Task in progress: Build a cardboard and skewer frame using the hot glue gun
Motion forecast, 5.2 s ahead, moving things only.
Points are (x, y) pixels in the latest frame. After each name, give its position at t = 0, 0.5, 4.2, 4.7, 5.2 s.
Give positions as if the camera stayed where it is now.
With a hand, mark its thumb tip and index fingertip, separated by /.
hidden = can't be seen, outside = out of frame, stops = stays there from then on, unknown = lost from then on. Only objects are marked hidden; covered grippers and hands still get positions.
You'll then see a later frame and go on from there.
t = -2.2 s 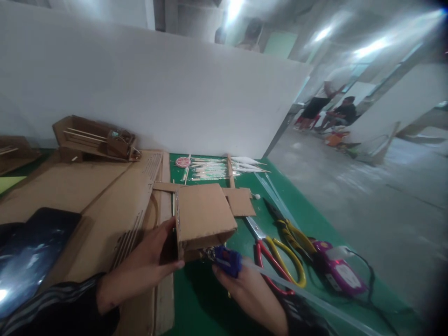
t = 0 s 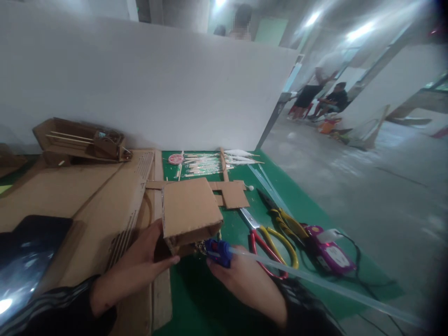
blue hot glue gun: (217, 252) (216, 253) (194, 282) (201, 280) (216, 265)
right hand: (213, 261)/(214, 270) (212, 262)/(216, 273) (202, 289)/(203, 292) (209, 287)/(207, 288) (212, 269)/(213, 273)

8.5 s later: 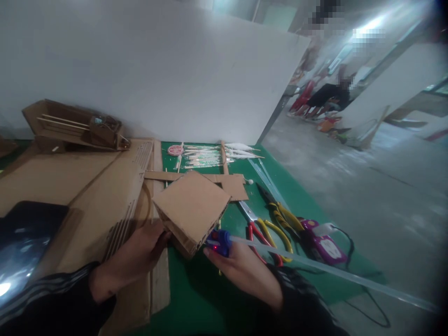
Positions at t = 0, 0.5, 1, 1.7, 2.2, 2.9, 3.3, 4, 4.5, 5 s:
small open cardboard box frame: (192, 211) (192, 210) (191, 210) (191, 210) (190, 210) (192, 211) (200, 209) (204, 209) stops
blue hot glue gun: (220, 242) (220, 241) (221, 241) (222, 242) (221, 242) (221, 243) (222, 238) (225, 242) (224, 241) (233, 242)
right hand: (207, 247)/(211, 255) (207, 247)/(210, 253) (208, 248)/(213, 256) (210, 249)/(214, 256) (210, 250)/(213, 256) (210, 249)/(217, 257) (208, 246)/(210, 244) (210, 244)/(214, 248) (210, 244)/(215, 248) (221, 246)/(230, 255)

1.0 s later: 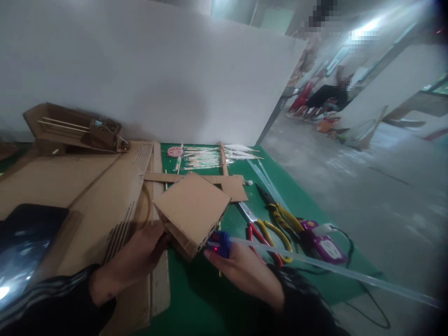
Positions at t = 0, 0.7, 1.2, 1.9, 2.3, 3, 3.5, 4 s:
small open cardboard box frame: (191, 212) (190, 212) (190, 212) (192, 212) (199, 210) (204, 211) stops
blue hot glue gun: (221, 243) (221, 243) (221, 244) (221, 244) (222, 239) (225, 243) (224, 242) (233, 243)
right hand: (208, 249)/(213, 257) (210, 251)/(214, 257) (210, 251)/(213, 258) (210, 250)/(217, 259) (208, 248)/(210, 246) (210, 245)/(214, 249) (210, 245)/(215, 250) (221, 247)/(230, 257)

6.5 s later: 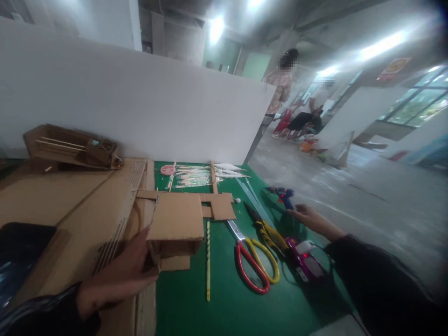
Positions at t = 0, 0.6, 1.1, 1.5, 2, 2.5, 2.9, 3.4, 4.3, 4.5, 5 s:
small open cardboard box frame: (175, 229) (180, 222) (185, 221) (187, 217) (190, 219) (190, 219) (187, 219) (182, 217) (174, 214) stops
left hand: (161, 263)/(169, 222) (157, 261)/(168, 223) (157, 260)/(171, 230) (159, 261)/(170, 227) (159, 262)/(171, 227) (159, 262)/(172, 228) (160, 262)/(170, 225) (158, 258)/(167, 223) (162, 256)/(152, 210) (148, 259)/(133, 234) (172, 277)/(176, 275)
right hand: (288, 203)/(294, 207) (201, 248)/(193, 249) (192, 251)/(187, 248) (185, 260)/(178, 250) (188, 260)/(180, 255) (186, 267)/(182, 269) (208, 282)/(212, 294) (216, 235)/(219, 248) (207, 248)/(206, 250) (205, 254)/(198, 256) (190, 283)/(172, 275)

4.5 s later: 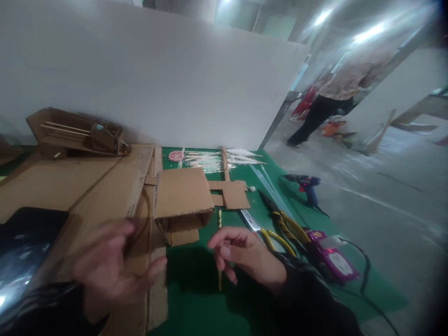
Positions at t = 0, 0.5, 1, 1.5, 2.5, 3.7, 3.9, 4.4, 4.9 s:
left hand: (158, 250)/(139, 225) (183, 268)/(187, 265) (182, 271)/(183, 278) (186, 282)/(191, 279) (182, 267)/(188, 268) (187, 275)/(184, 283) (190, 283)/(182, 297) (188, 293)/(178, 303) (182, 292)/(177, 304)
right hand: (219, 247)/(210, 248) (203, 278)/(183, 266) (201, 252)/(205, 251) (192, 275)/(180, 240) (188, 274)/(189, 284) (196, 301)/(191, 314) (196, 301)/(193, 319) (197, 256)/(193, 264) (187, 273)/(180, 276)

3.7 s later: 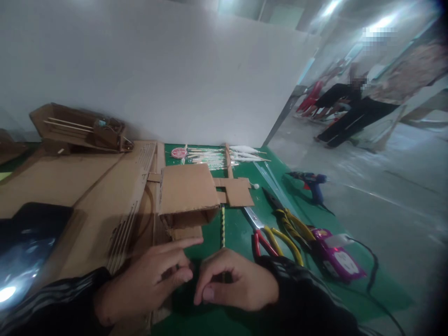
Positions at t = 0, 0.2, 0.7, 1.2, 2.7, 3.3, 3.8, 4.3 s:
left hand: (192, 272)/(189, 279) (194, 280)/(186, 293) (192, 289)/(183, 299) (187, 288)/(182, 300) (193, 300)/(198, 302) (184, 270)/(189, 281) (190, 292)/(193, 302) (186, 266)/(197, 264)
right hand: (201, 298)/(196, 310) (202, 298)/(197, 315) (202, 253)/(197, 261) (191, 269)/(184, 273) (195, 274)/(186, 273) (201, 279)/(195, 292) (198, 278)/(183, 268) (201, 289)/(197, 304)

